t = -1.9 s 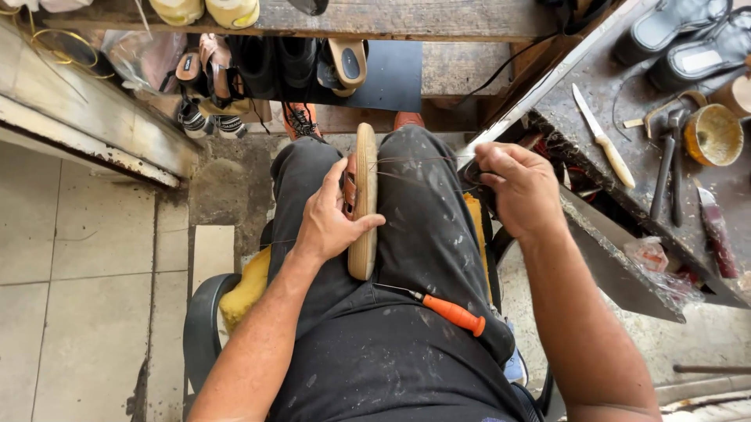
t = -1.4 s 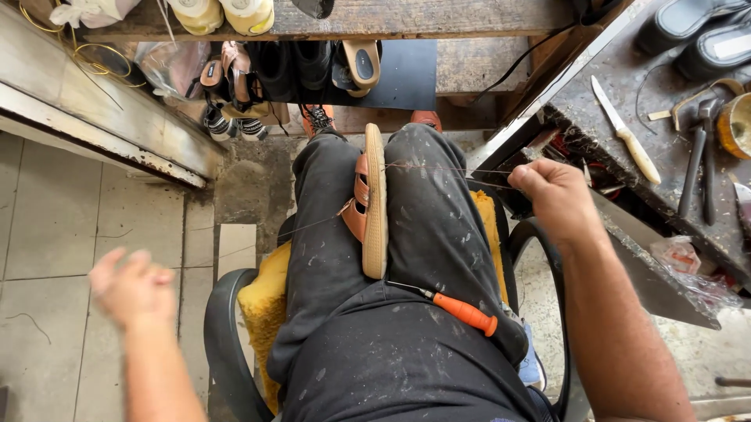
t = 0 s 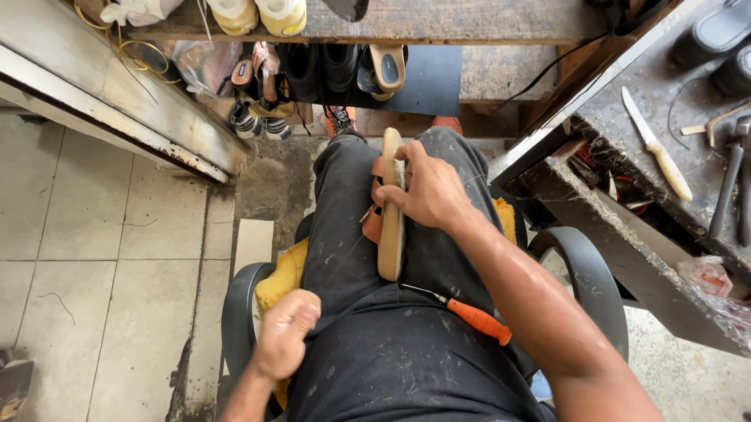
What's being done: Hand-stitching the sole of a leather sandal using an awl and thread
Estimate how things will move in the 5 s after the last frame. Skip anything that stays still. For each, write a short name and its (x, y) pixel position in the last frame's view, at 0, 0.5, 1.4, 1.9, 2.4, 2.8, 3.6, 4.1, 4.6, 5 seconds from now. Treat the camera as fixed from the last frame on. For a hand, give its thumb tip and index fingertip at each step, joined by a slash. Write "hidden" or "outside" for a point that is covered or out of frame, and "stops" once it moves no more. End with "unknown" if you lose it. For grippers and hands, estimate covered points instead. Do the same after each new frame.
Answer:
brown leather sandal: (388, 205) (392, 202) (400, 202) (409, 203) (422, 213) (416, 212) (412, 209) (413, 209) (419, 212) (428, 212)
orange-handled awl: (469, 315) (459, 307) (451, 229) (478, 235) (506, 259) (492, 248) (484, 242) (481, 243) (461, 236) (461, 225)
thin stitching thread: (350, 249) (456, 170) stops
left hand: (314, 305)/(317, 322) (408, 194)/(374, 143) (397, 203)/(388, 152) (412, 221)/(411, 155) (417, 238)/(446, 169) (409, 237)/(447, 172) (407, 235)/(438, 168) (404, 234)/(436, 168) (423, 241)/(440, 167) (427, 237)/(414, 159)
right hand: (380, 192)/(401, 160) (457, 320)/(467, 310) (447, 238)/(446, 212) (477, 246)/(470, 217) (518, 271)/(503, 246) (502, 261)/(487, 233) (490, 251)/(475, 230) (485, 250)/(470, 229) (468, 242)/(453, 224) (441, 229)/(453, 225)

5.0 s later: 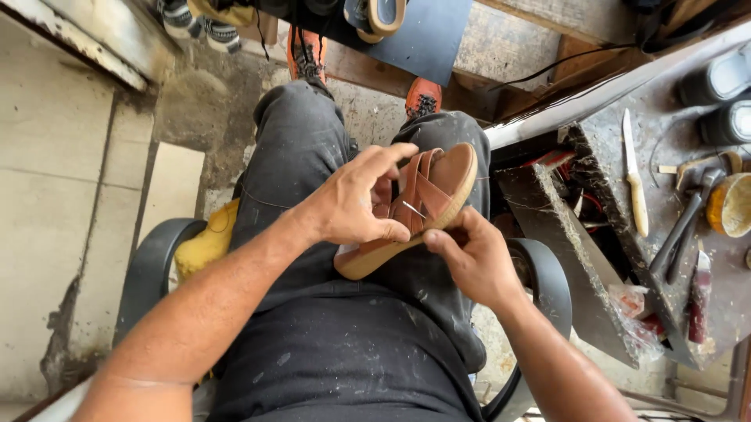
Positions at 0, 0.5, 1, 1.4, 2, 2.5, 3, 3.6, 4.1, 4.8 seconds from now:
brown leather sandal: (413, 211) (405, 208) (400, 205) (397, 202) (396, 206) (400, 206) (413, 209) (415, 205) (401, 202) (379, 189)
orange-handled awl: (446, 232) (444, 224) (442, 221) (441, 213) (450, 221) (460, 234) (488, 254) (498, 250) (469, 229) (461, 337)
thin stitching thread: (276, 204) (387, 207) (392, 196) (370, 214) (329, 254) (378, 206) (404, 219) (401, 226) (463, 187) (463, 187)
left hand: (410, 243)/(414, 147) (400, 195)/(390, 147) (402, 189)/(386, 155) (386, 261)/(368, 174) (211, 235)/(232, 247) (365, 188)/(373, 196) (400, 223)/(426, 202) (403, 248)/(422, 215) (404, 256)/(381, 208) (396, 224)/(361, 167)
right hand: (425, 234)/(436, 230) (417, 221)/(443, 225) (414, 215)/(441, 224) (419, 212)/(431, 206) (421, 214)/(434, 210) (436, 209)/(438, 225) (436, 214)/(445, 227) (439, 217)/(446, 223) (420, 221)/(440, 220) (431, 287)/(451, 276)

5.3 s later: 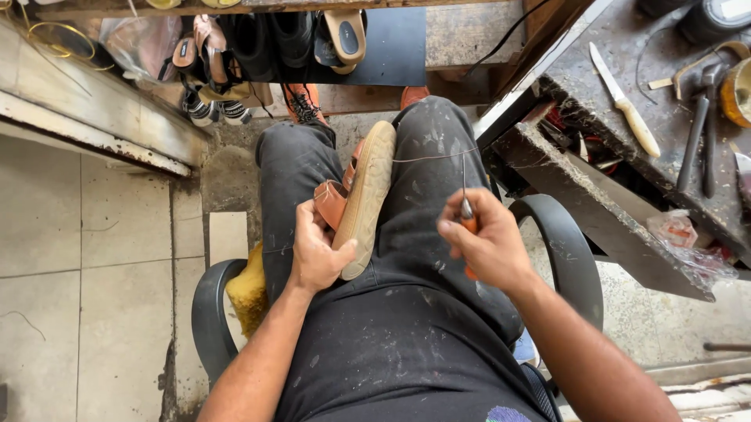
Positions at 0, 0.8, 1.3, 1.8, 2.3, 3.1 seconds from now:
orange-handled awl: (468, 225) (437, 283) stops
thin stitching thread: (432, 157) (384, 171) (405, 166) (394, 167) (392, 174) (418, 167)
left hand: (358, 245)/(330, 205) (361, 239)/(333, 199) (361, 237)/(330, 194) (377, 227)/(347, 196) (372, 222)/(352, 199) (361, 222)/(339, 208)
right hand: (446, 225)/(450, 203) (382, 170)/(390, 155) (443, 163)/(449, 164) (415, 148)/(427, 140) (437, 156)/(455, 157) (462, 173)/(482, 171)

